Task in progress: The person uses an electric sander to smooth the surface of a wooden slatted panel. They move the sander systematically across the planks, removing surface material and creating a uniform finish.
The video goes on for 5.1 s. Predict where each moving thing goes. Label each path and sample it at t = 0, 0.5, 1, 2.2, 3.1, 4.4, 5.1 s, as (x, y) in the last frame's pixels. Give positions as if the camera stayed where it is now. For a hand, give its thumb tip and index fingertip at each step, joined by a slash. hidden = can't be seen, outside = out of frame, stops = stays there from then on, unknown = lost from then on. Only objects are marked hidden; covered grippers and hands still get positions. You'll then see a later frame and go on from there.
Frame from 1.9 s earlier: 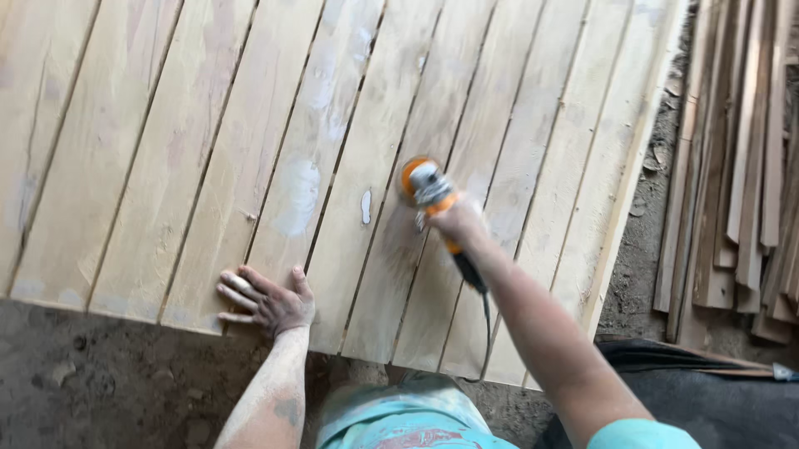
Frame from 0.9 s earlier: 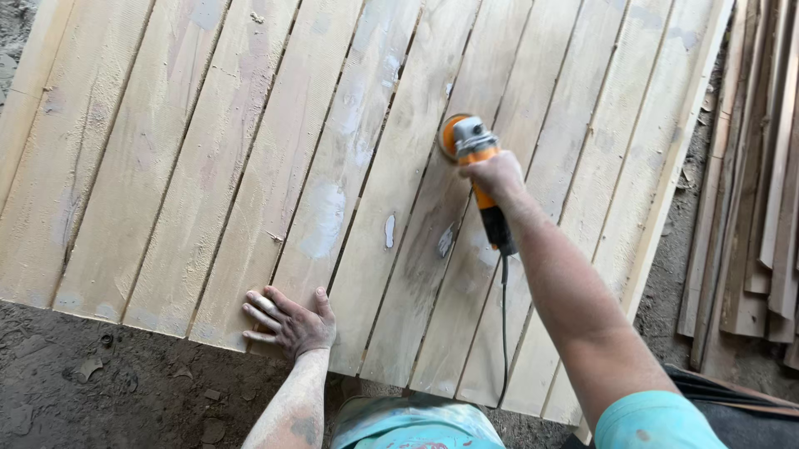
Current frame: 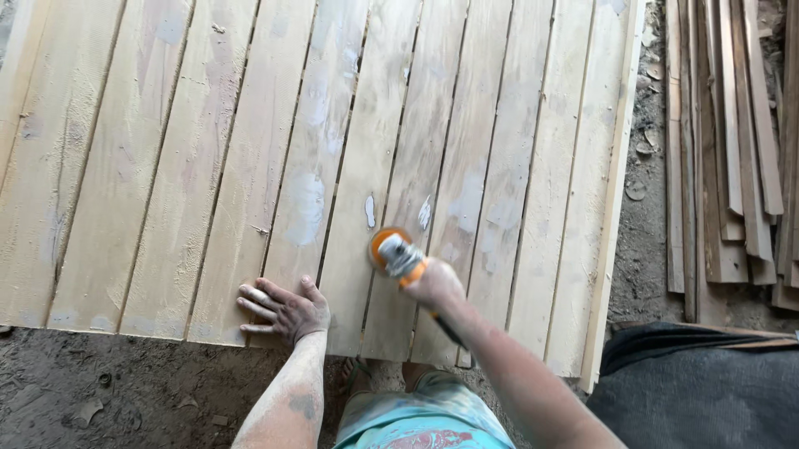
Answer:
orange and black corded electric sander: (413, 271) (475, 113) (478, 141) (520, 144) (439, 319) (474, 334) (491, 195)
left hand: (307, 277)/(254, 281) (316, 275)/(265, 273) (322, 259)/(272, 262) (324, 262)/(276, 262) (324, 272)/(274, 275) (330, 253)/(284, 258) (327, 256)/(278, 266)
right hand: (401, 281)/(414, 277) (459, 124)/(475, 125) (461, 153)/(478, 149) (496, 162)/(509, 163) (424, 326)/(440, 322) (458, 339)/(469, 337) (472, 210)/(482, 207)

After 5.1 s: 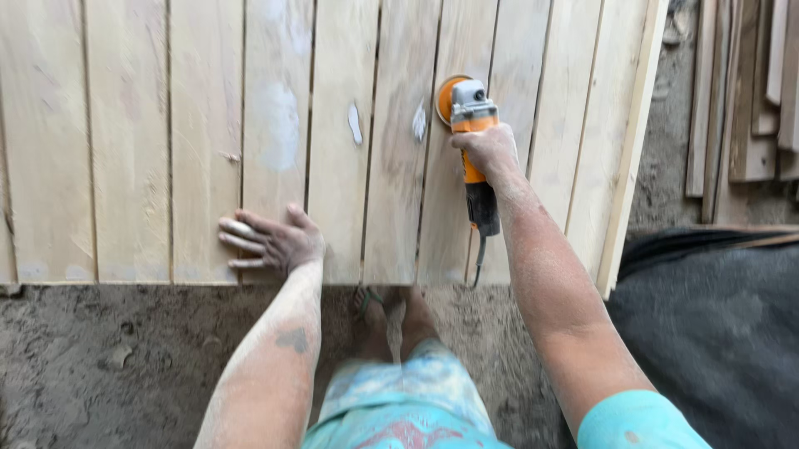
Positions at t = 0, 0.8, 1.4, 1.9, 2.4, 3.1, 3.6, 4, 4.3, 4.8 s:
orange and black corded electric sander: (474, 128) (456, 282) (479, 188) (477, 292) (504, 199) (486, 301) (507, 207) (491, 259) (494, 293) (526, 213)
left hand: (286, 200)/(224, 212) (304, 196)/(244, 206) (317, 207)/(259, 217) (323, 211)/(268, 218) (330, 212)/(271, 220) (325, 202)/(268, 212) (337, 209)/(281, 218) (326, 198)/(270, 208) (319, 194)/(261, 206) (323, 185)/(258, 190)
right hand: (453, 146)/(463, 144) (434, 277)/(445, 274) (465, 197)/(474, 194) (457, 290)/(470, 288) (482, 217)/(492, 209) (461, 302)/(472, 298) (481, 210)/(491, 208) (470, 263)/(469, 256) (476, 303)/(487, 292) (509, 221)/(519, 214)

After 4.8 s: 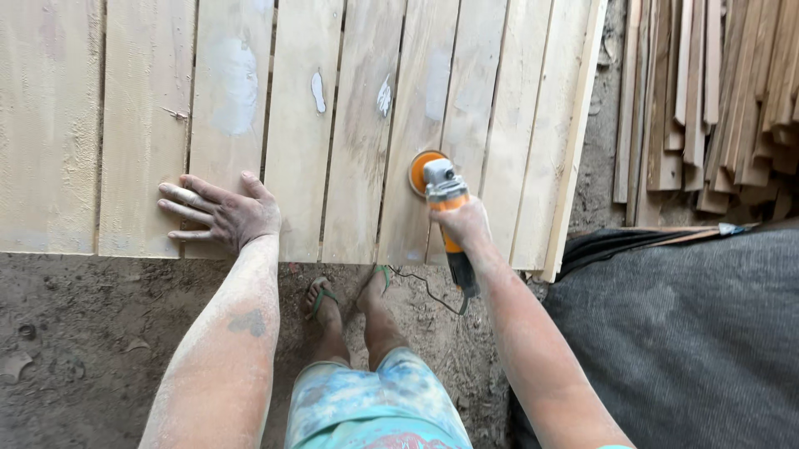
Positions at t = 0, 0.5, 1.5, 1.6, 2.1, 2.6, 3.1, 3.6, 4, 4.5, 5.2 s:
orange and black corded electric sander: (449, 206) (433, 324) (593, 372) (596, 374) (385, 328) (231, 418) (221, 393) (213, 437) outside outside (222, 396)
left hand: (250, 174)/(175, 178) (227, 210)/(164, 186) (249, 413)/(230, 420) (262, 386)/(239, 389) (455, 401)/(362, 370) (323, 377)/(255, 439) (318, 372)/(233, 420) (289, 407)/outside outside outside (315, 368)/(236, 404)
right hand: (435, 213)/(444, 208) (414, 323)/(421, 309) (593, 394)/(570, 354) (592, 379)/(578, 338) (377, 327)/(365, 310) (239, 439)/(239, 432) (225, 411)/(230, 397) outside/(218, 446) outside outside (224, 422)/(230, 409)

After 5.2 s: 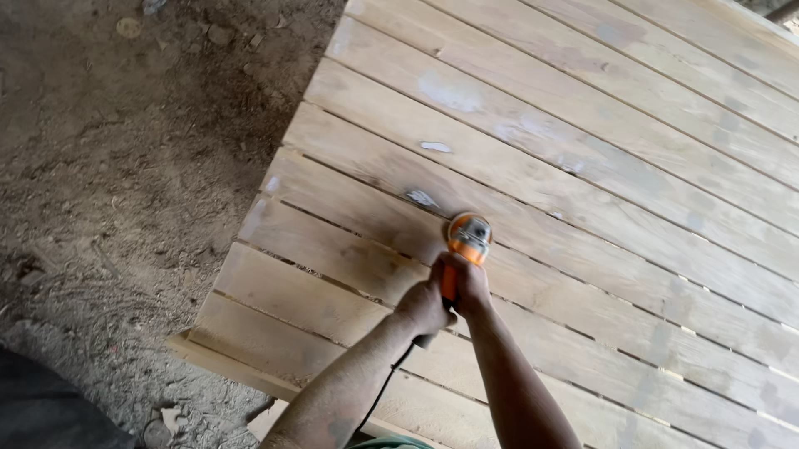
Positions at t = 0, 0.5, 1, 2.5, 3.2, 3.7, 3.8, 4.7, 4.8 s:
orange and black corded electric sander: (461, 259) (294, 176) (334, 210) (312, 218) (390, 268) (523, 315) (545, 333) (297, 221) (314, 238)
left hand: (449, 319)/(437, 260) (301, 234)/(277, 187) (333, 274)/(307, 213) (318, 267)/(284, 217) (391, 325)/(367, 269) (512, 372)/(500, 317) (521, 386)/(513, 325) (313, 283)/(281, 238) (333, 296)/(293, 248)
right hand: (447, 255)/(444, 258) (271, 175)/(277, 179) (317, 207)/(320, 212) (289, 213)/(294, 214) (370, 266)/(372, 263) (515, 314)/(509, 312) (520, 321)/(513, 321) (270, 213)/(274, 213) (288, 237)/(292, 236)

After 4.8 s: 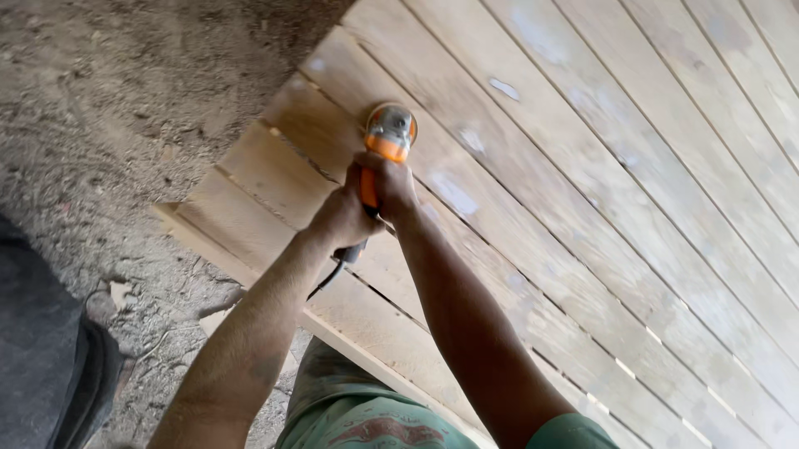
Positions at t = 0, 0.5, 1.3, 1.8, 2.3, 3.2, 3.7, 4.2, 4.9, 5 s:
orange and black corded electric sander: (382, 160) (554, 294) (468, 234) (330, 79) (466, 220) (453, 188) (353, 101) (547, 279) (556, 295) (494, 260)
left hand: (384, 223)/(357, 164) (524, 348)/(527, 287) (448, 290)/(442, 234) (342, 158)/(311, 98) (451, 278)/(439, 221) (437, 241)/(425, 207) (372, 203)/(350, 141) (527, 326)/(528, 266) (526, 343)/(532, 290) (469, 301)/(469, 247)
right hand: (359, 151)/(359, 151) (541, 288)/(536, 285) (454, 227)/(451, 226) (305, 79)/(309, 83) (455, 209)/(451, 208) (441, 216)/(437, 216) (367, 176)/(366, 175) (537, 271)/(532, 267) (543, 291)/(536, 287) (482, 256)/(478, 248)

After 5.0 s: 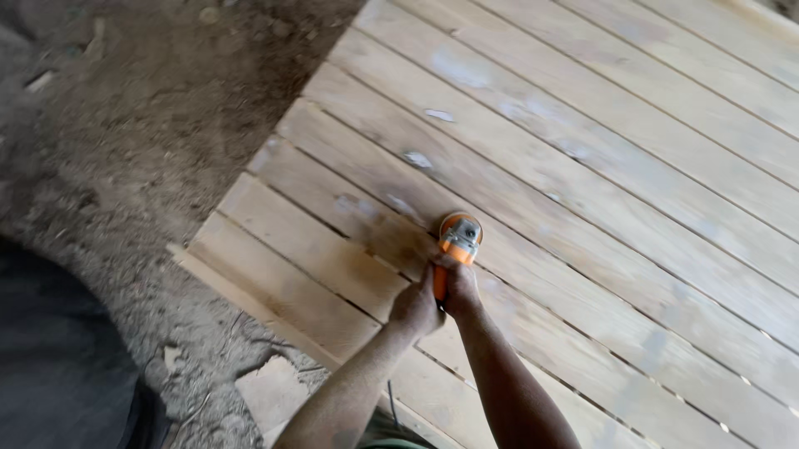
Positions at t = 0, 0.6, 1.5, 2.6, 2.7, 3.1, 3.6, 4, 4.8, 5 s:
orange and black corded electric sander: (453, 259) (267, 164) (292, 160) (540, 352) (577, 388) (510, 328) (367, 221) (480, 297) (660, 413) (566, 368)
left hand: (437, 302)/(428, 251) (279, 216)/(249, 175) (294, 220)/(266, 167) (524, 400)/(523, 344) (555, 438)/(555, 374) (494, 386)/(484, 325) (370, 280)/(348, 222) (468, 355)/(459, 289) outside/(634, 397) (555, 422)/(543, 354)
right hand: (440, 256)/(438, 251) (253, 172)/(257, 170) (272, 166)/(274, 164) (527, 352)/(520, 341) (566, 383)/(558, 370) (499, 332)/(490, 323) (356, 221)/(352, 216) (467, 295)/(461, 287) (648, 411)/(633, 401) (555, 367)/(548, 351)

